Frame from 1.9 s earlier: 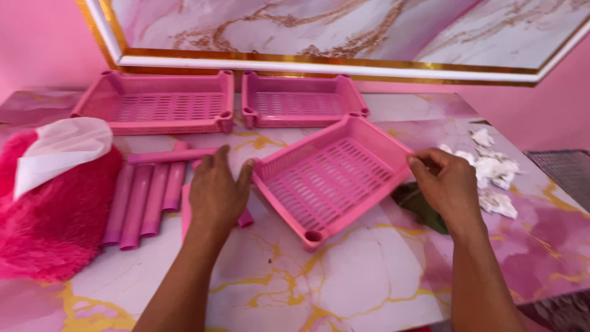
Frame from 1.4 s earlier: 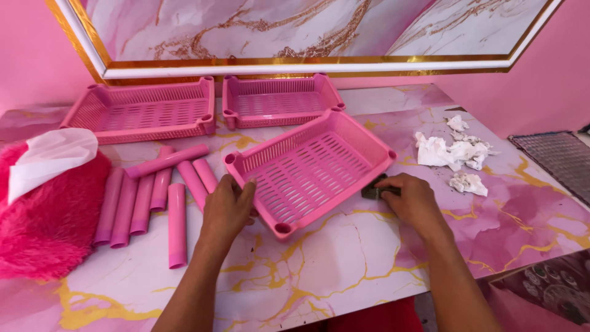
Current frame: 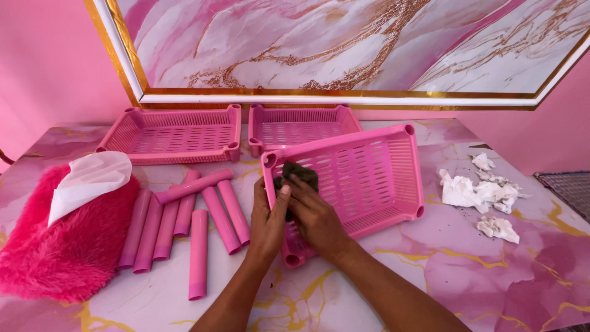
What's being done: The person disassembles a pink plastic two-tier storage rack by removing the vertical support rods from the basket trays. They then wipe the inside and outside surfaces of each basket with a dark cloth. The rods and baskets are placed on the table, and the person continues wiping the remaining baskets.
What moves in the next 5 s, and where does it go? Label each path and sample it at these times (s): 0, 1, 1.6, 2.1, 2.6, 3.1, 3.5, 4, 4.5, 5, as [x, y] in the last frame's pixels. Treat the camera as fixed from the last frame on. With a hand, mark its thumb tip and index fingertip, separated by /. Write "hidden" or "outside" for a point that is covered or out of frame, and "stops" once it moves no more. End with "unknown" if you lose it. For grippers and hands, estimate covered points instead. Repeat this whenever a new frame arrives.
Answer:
pink plastic basket tray: [343, 189] [336, 184] [331, 184] [327, 186] [324, 186] [331, 193] [331, 196] [325, 195] [327, 192] [338, 199]
dark green cloth: [300, 180] [316, 169] [297, 186] [316, 175] [329, 153] [343, 157] [326, 139] [386, 129] [311, 236] [330, 251]
left hand: [287, 187]/[279, 172] [280, 183]/[274, 168] [274, 184]/[268, 167] [269, 184]/[266, 173] [268, 188]/[262, 175] [268, 187]/[269, 178] [273, 193]/[268, 179] [270, 189]/[269, 182] [264, 187]/[264, 180] [272, 190]/[274, 185]
right hand: [302, 201]/[289, 187] [311, 187]/[305, 176] [302, 207]/[290, 194] [324, 194]/[314, 178] [333, 165]/[327, 153] [343, 158]/[340, 146] [333, 145]/[324, 133] [391, 142]/[388, 127] [321, 246]/[310, 237] [335, 259]/[321, 248]

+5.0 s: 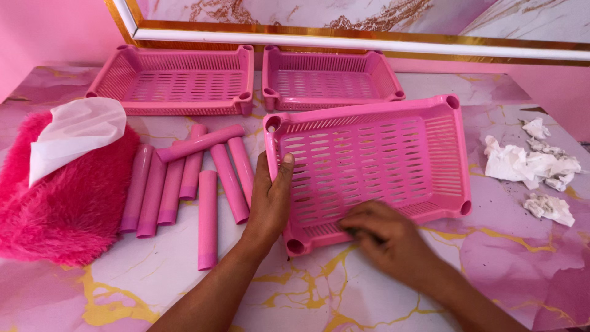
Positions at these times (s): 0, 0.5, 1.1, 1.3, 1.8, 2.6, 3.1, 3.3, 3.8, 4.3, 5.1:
pink plastic basket tray: [367, 170] [381, 181] [386, 151] [364, 156] [352, 150] [335, 124] [328, 122] [325, 124] [321, 115] [309, 74] [388, 86]
dark green cloth: [355, 231] [382, 227] [348, 189] [421, 126] [402, 111] [462, 99] [359, 107] [388, 88] [402, 110] [355, 186] [412, 138]
left hand: [288, 156]/[289, 148] [312, 172]/[266, 124] [331, 199]/[304, 185] [308, 179]/[294, 164] [297, 169]/[285, 153] [230, 138]/[236, 142] [229, 138]/[255, 136] [233, 139]/[259, 135] [221, 141]/[248, 131] [191, 144]/[236, 117] [330, 161]/[306, 132]
right hand: [359, 237]/[343, 224] [386, 236]/[375, 219] [343, 217]/[336, 196] [421, 151]/[415, 131] [394, 139]/[386, 118] [449, 122]/[464, 95] [350, 155]/[346, 141] [367, 133]/[367, 106] [391, 123]/[401, 93] [348, 193]/[355, 176] [415, 129]/[416, 119]

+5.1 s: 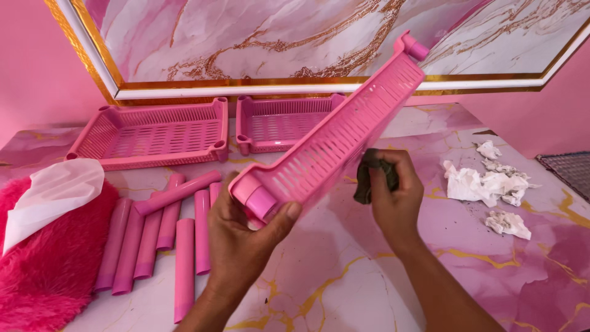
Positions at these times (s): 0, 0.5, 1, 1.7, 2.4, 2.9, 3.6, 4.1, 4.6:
pink plastic basket tray: [336, 138] [334, 108] [334, 111] [322, 124] [308, 127] stops
pink plastic basket tray: [288, 124] [291, 119] [330, 184] [332, 196] [324, 202] [325, 201] [328, 205] [329, 207] [327, 201]
dark green cloth: [373, 175] [352, 200] [333, 222] [345, 239] [358, 227] [314, 191] [307, 184] [318, 184] [333, 170]
left hand: [293, 206]/[272, 180] [312, 158]/[298, 118] [311, 155]/[316, 118] [284, 155]/[278, 132] [254, 178]/[226, 162] [258, 213]/[247, 200] [276, 238]/[251, 187] [276, 241]/[256, 185] [280, 239]/[255, 183]
right hand: [375, 167]/[374, 158] [302, 153]/[304, 129] [345, 228]/[334, 220] [357, 244]/[343, 235] [351, 230]/[341, 218] [310, 217]/[301, 192] [314, 190]/[304, 178] [322, 180]/[323, 173] [332, 164]/[333, 157]

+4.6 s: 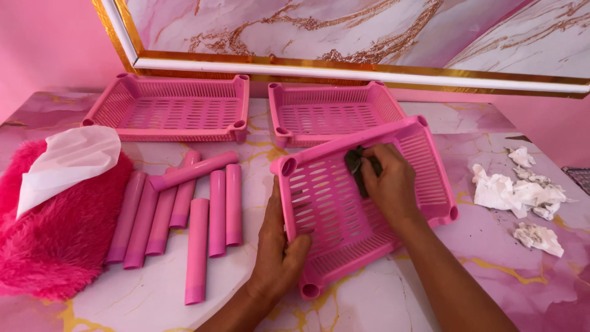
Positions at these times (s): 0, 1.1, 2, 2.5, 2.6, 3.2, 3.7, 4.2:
pink plastic basket tray: [361, 201] [364, 202] [360, 201] [371, 207] [383, 217] [378, 214] [382, 215] [366, 207]
dark green cloth: [360, 166] [340, 171] [334, 165] [302, 183] [305, 189] [307, 192] [301, 193] [329, 191]
left hand: [301, 235]/[279, 173] [303, 235]/[283, 174] [296, 234]/[278, 172] [305, 220]/[288, 173] [308, 217]/[291, 175] [304, 214]/[290, 174] [306, 216]/[293, 177] [287, 202]/[281, 172]
right hand: [360, 159]/[362, 153] [343, 168]/[345, 160] [344, 180]/[333, 164] [307, 203]/[292, 178] [308, 203]/[295, 177] [317, 198]/[304, 179] [312, 193]/[303, 170] [330, 199]/[315, 187]

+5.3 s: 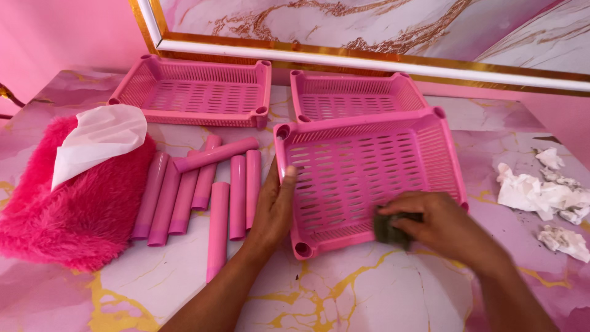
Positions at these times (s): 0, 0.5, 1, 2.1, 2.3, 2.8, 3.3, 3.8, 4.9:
pink plastic basket tray: [369, 179] [374, 182] [360, 180] [431, 177] [425, 162] [391, 163] [357, 171] [350, 164] [369, 186]
dark green cloth: [393, 228] [310, 130] [435, 159] [465, 147] [384, 142] [416, 110] [433, 135] [445, 152] [339, 149]
left hand: [291, 168]/[287, 145] [298, 175]/[297, 150] [284, 170]/[287, 159] [347, 225]/[321, 170] [339, 210]/[316, 162] [313, 193]/[293, 156] [276, 155]/[274, 148] [255, 147]/[276, 152] [271, 158]/[300, 153]
right hand: [391, 226]/[375, 210] [322, 127]/[311, 112] [449, 154]/[435, 144] [437, 157]/[447, 128] [368, 198]/[363, 177] [411, 158]/[397, 132] [448, 144]/[441, 127] [437, 161]/[445, 139] [331, 176]/[324, 146]

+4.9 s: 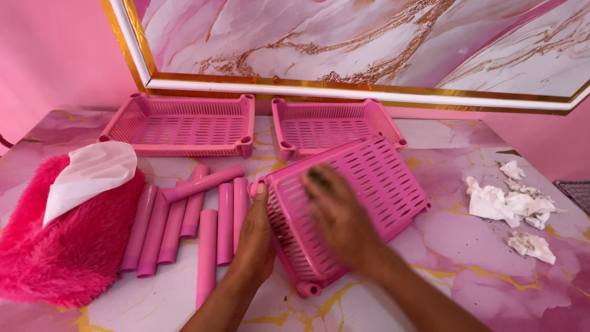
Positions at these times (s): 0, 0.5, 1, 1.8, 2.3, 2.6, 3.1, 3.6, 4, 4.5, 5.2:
pink plastic basket tray: [341, 210] [335, 210] [331, 190] [420, 110] [489, 137] [472, 139] [456, 136] [446, 139] stops
pink plastic basket tray: [183, 126] [183, 126] [183, 126] [183, 126] [183, 126] [183, 126] [183, 126] [183, 126] [176, 123] [217, 79] [337, 196]
dark green cloth: [317, 177] hidden hidden [425, 197] [435, 179] [435, 179] [422, 176] [330, 172] [312, 158] [285, 138] [407, 195]
left hand: [256, 187]/[284, 181] [266, 187]/[277, 183] [281, 183]/[282, 177] [414, 177]/[424, 166] [353, 191]/[355, 152] [337, 191]/[331, 156] [337, 195]/[328, 161] [279, 197]/[266, 167] [234, 180]/[229, 162] [165, 169]/[189, 158] [277, 230]/[276, 211]
right hand: [311, 202]/[304, 175] [340, 203]/[334, 180] [394, 172]/[392, 148] [437, 156]/[417, 162] [446, 157]/[435, 162] [443, 155]/[433, 163] [433, 149]/[425, 166] [321, 155]/[319, 161] [221, 154]/[217, 136] [282, 129]/[278, 116] [397, 182]/[390, 171]

